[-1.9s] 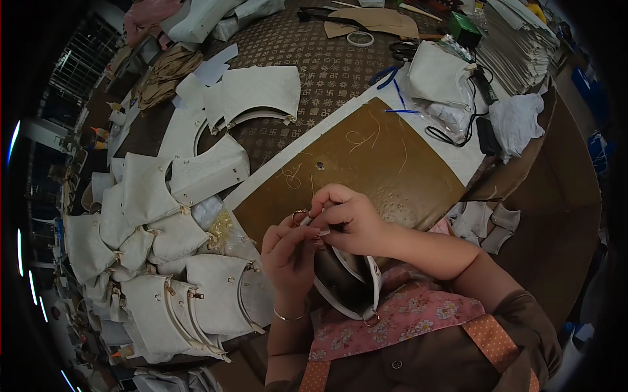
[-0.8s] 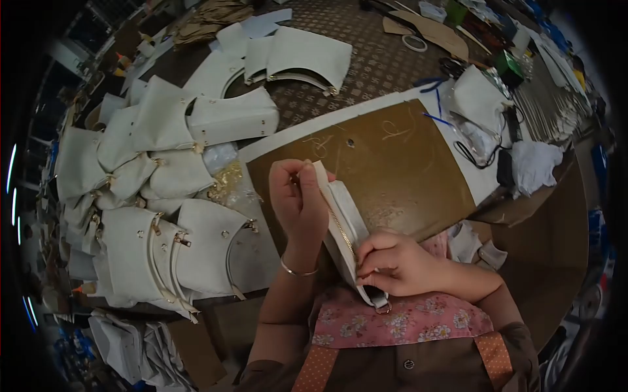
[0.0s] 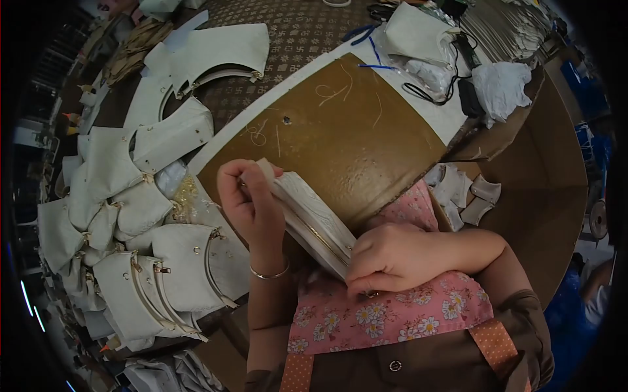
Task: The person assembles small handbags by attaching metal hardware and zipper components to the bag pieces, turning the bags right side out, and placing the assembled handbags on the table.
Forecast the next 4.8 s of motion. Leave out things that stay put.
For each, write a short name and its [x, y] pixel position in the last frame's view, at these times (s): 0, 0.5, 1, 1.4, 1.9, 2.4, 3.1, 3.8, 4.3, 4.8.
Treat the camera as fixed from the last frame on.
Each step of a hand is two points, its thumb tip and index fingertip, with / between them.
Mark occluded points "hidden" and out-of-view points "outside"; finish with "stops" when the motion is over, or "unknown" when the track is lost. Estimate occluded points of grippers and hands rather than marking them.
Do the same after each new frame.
small white handbag with gold zipper: [312, 223] [108, 179] [114, 287] stops
small white handbag with gold zipper: [228, 51] [228, 51] [228, 51] [238, 42] [351, 195] [334, 214] [334, 212] [319, 212] [335, 212] [339, 210]
gold metal zipper slider: hidden hidden hidden hidden hidden hidden hidden hidden [449, 89] [393, 143]
left hand: [245, 170]/[247, 166] [104, 231]/[91, 252] [169, 102]/[152, 82] [226, 31]/[229, 13] [328, 188]/[328, 130] [316, 197]/[317, 172] [309, 163]/[310, 157] [284, 159]/[285, 154] [332, 181]/[326, 154] [328, 176]/[330, 161]
right hand: [356, 294]/[357, 293] [370, 174]/[356, 170] [364, 156]/[361, 151] [368, 158]/[365, 153] [370, 163]/[348, 118] [442, 93]/[444, 89] [553, 144]/[552, 151] [444, 99]/[446, 98] [444, 96]/[449, 92] [395, 149]/[388, 132]

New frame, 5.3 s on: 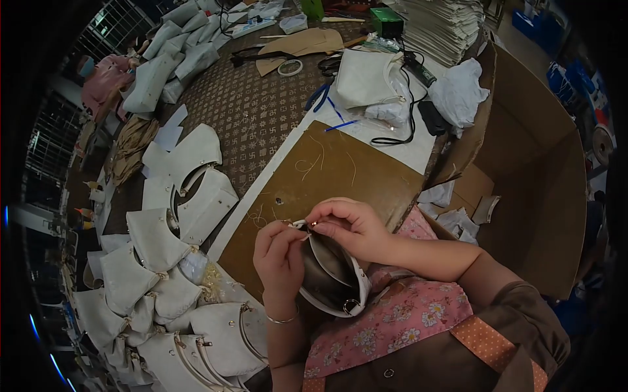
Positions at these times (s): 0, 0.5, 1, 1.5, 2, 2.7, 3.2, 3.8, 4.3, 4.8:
small white handbag with gold zipper: [332, 269] [331, 268] [328, 275] [321, 280] [322, 278] [321, 281] stops
gold metal zipper slider: [313, 225] [311, 238] [295, 253] [284, 255] [292, 249] [282, 255] [284, 255] [285, 254] [291, 253] [280, 253]
left hand: [298, 236]/[298, 232] [305, 238]/[299, 234] [290, 251]/[289, 255] [277, 254]/[275, 255] [284, 253]/[283, 250] [271, 256]/[271, 255] [272, 255]/[273, 252] [286, 257]/[278, 250] [287, 255]/[281, 249] [272, 253]/[272, 247]
right hand: [319, 227]/[311, 221] [319, 236]/[309, 231] [306, 236]/[287, 238] [300, 249]/[288, 237] [298, 247]/[283, 239] [295, 252]/[286, 248] [293, 254]/[291, 248] [293, 254]/[282, 250] [295, 252]/[284, 249] [285, 249]/[278, 244]

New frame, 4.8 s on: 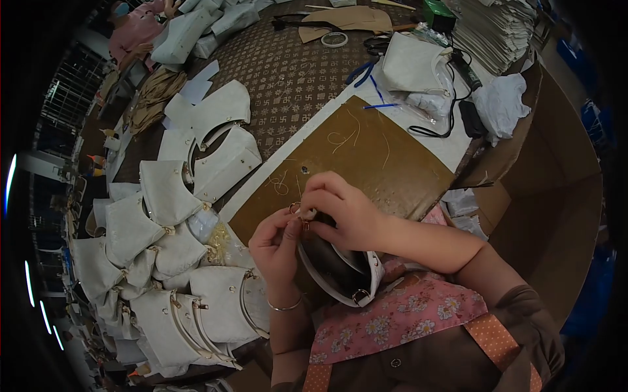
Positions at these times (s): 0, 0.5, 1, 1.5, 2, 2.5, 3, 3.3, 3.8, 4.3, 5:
small white handbag with gold zipper: [339, 265] [344, 274] [333, 254] [350, 251] [340, 245] [343, 262] [352, 263] [352, 261] [348, 262] [354, 263] [355, 259]
gold metal zipper slider: [306, 224] [319, 258] [350, 276] [380, 291] [361, 269] [332, 247] [296, 218] [312, 209] [313, 210] [322, 210] [322, 214]
left hand: [295, 223]/[296, 217] [278, 232]/[282, 229] [280, 216]/[282, 215] [293, 209]/[294, 206] [292, 212]/[295, 197] [289, 216]/[291, 204] [308, 216]/[299, 205] [305, 217]/[297, 203] [301, 215]/[297, 210] [315, 210]/[306, 209] [314, 211]/[309, 211]
right hand: [312, 221]/[306, 215] [329, 257]/[324, 255] [378, 303]/[381, 297] [390, 298]/[387, 296] [368, 276]/[359, 271] [307, 217]/[301, 211] [317, 213]/[303, 210] [317, 220]/[308, 197] [320, 216]/[318, 209] [327, 215]/[326, 208] [323, 215]/[319, 208]

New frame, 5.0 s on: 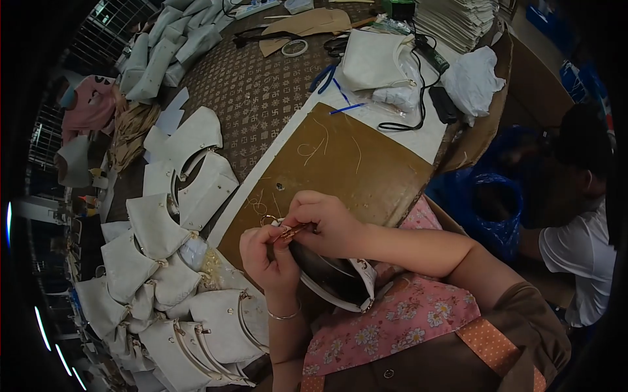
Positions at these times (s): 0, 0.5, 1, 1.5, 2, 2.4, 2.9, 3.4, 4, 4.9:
small white handbag with gold zipper: [332, 272] [332, 270] [326, 275] [286, 245] [299, 240] [344, 56] [314, 47] [288, 52] stops
small white handbag with gold zipper: [193, 135] [193, 135] [193, 135] [193, 135] [193, 135] [193, 135] [191, 131] [213, 132] [297, 211] [296, 213]
small white handbag with gold rings: [375, 61] [375, 61] [375, 61] [375, 61] [375, 61] [375, 61] [375, 61] [375, 61] [363, 43] [361, 45]
gold metal zipper slider: [291, 232] [288, 232] [304, 236] [320, 240] [336, 244] hidden hidden hidden hidden hidden
left hand: [281, 232]/[277, 232] [288, 233]/[280, 231] [264, 235]/[266, 238] [226, 225]/[236, 225] [224, 198]/[226, 197] [225, 144]/[212, 141] [206, 139]/[196, 136] [198, 165]/[183, 141] [309, 274]/[323, 251] [315, 278]/[328, 256]
right hand: [293, 233]/[287, 228] [295, 233]/[289, 228] [287, 246]/[285, 241] [311, 276]/[313, 276] [345, 263]/[333, 239] [358, 68]/[362, 62] [351, 94]/[349, 94] [412, 92]/[410, 84] [376, 83]/[378, 77] [367, 98]/[370, 94]

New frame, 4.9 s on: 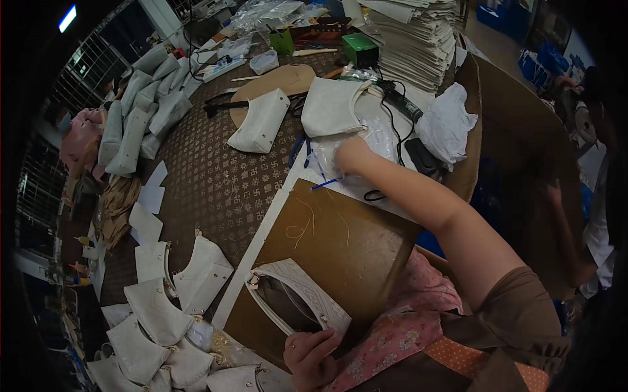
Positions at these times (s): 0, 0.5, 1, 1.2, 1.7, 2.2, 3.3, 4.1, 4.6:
small white handbag with gold zipper: [297, 301] [299, 305] [298, 327] [298, 327] [298, 327] [298, 326] [339, 345] [341, 340] [339, 340]
small white handbag with metal studs: [202, 275] [202, 275] [202, 275] [202, 275] [203, 284] [199, 288] [201, 268] stops
gold metal zipper slider: hidden hidden hidden hidden hidden [349, 196] [306, 333] [299, 338] [297, 339]
left hand: [327, 356]/[336, 339] [325, 355]/[322, 333] [262, 347]/[245, 340] [223, 306]/[203, 296] [236, 311]/[217, 298] [265, 332]/[237, 309] [299, 336]/[293, 329] [300, 335]/[290, 336] [290, 335]/[286, 333]
right hand: [345, 166]/[347, 160] [347, 172]/[343, 167] [349, 166]/[348, 163] [347, 162]/[346, 159] [350, 162]/[349, 160] [354, 201]/[352, 194] [312, 332]/[297, 329] [308, 335]/[298, 333] [310, 325]/[293, 336]

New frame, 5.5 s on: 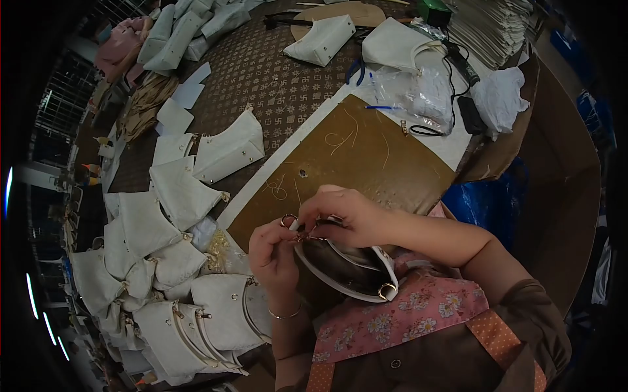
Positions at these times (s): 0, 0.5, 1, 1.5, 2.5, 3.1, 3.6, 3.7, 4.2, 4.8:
small white handbag with gold zipper: [345, 265] [347, 266] [349, 265] [349, 265] [351, 265] [349, 264] [349, 266] [350, 268] [337, 252] [344, 255]
gold metal zipper slider: [312, 235] [310, 235] [310, 232] [311, 231] [312, 231] [305, 227] [304, 249] hidden hidden hidden
left hand: [287, 234]/[290, 235] [292, 235]/[295, 233] [308, 239]/[299, 232] [307, 238]/[302, 231] [308, 236]/[304, 227] [301, 233]/[296, 228] [275, 219]/[276, 218] [273, 222]/[276, 219] [281, 223]/[285, 221] [284, 223]/[287, 222]
right hand: [318, 235]/[307, 227] [317, 237]/[307, 217] [315, 229]/[291, 208] [315, 231]/[293, 213] [316, 233]/[309, 212] [313, 230]/[293, 209] [315, 249]/[310, 243] [317, 247]/[312, 242] [391, 315]/[394, 307] [389, 312]/[389, 305]

